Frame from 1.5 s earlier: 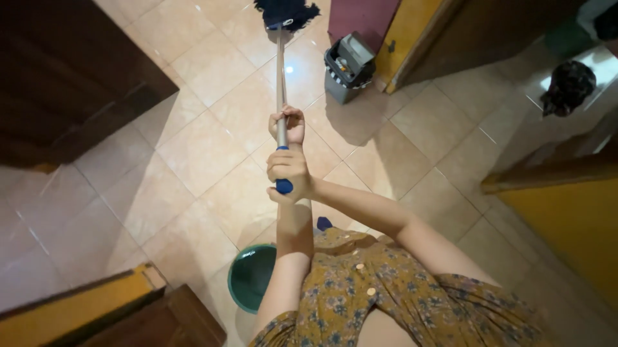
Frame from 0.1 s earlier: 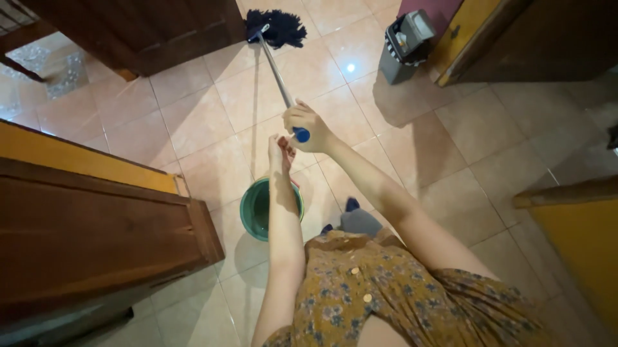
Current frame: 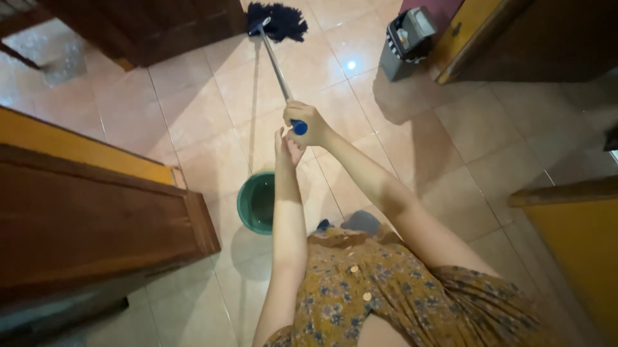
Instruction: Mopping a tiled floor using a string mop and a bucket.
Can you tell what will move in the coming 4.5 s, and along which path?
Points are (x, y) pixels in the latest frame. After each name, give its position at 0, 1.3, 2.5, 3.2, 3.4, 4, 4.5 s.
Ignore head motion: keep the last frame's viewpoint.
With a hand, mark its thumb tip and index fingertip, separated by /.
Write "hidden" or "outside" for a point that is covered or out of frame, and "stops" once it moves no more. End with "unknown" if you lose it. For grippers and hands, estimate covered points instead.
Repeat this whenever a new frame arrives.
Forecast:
string mop with metal handle and blue grip: (276, 67) (276, 23) (266, 54) (265, 16) (257, 20) (263, 19) (258, 26)
left hand: (280, 125)/(295, 126) (276, 105)/(289, 104) (278, 84)/(280, 82) (262, 114)/(269, 113) (259, 105)/(256, 102) (267, 86)/(270, 85) (269, 93)/(281, 95)
right hand: (290, 132)/(294, 126) (291, 93)/(293, 87) (306, 129)/(306, 121) (296, 79)/(295, 73) (288, 91)/(289, 86) (305, 89)/(304, 83) (291, 90)/(290, 85)

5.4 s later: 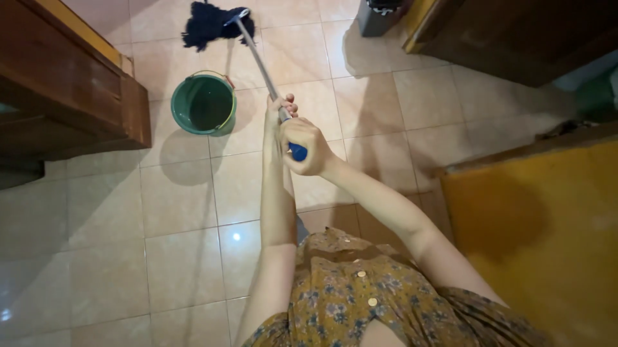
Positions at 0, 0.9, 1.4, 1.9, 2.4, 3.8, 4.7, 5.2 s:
string mop with metal handle and blue grip: (264, 73) (309, 65) (302, 93) (305, 58) (293, 72) (340, 48) (333, 91) (335, 122)
left hand: (289, 101)/(282, 92) (290, 146)/(296, 147) (297, 119)/(302, 118) (290, 130)/(295, 132) (305, 106)/(311, 108) (300, 127)/(307, 129) (288, 166)/(296, 167) (314, 155)/(323, 156)
right hand: (286, 151)/(290, 149) (326, 126)/(326, 120) (334, 175)/(334, 168) (330, 129)/(331, 121) (325, 148)/(324, 146) (349, 108)/(352, 104) (346, 152)/(348, 152) (332, 196)/(333, 197)

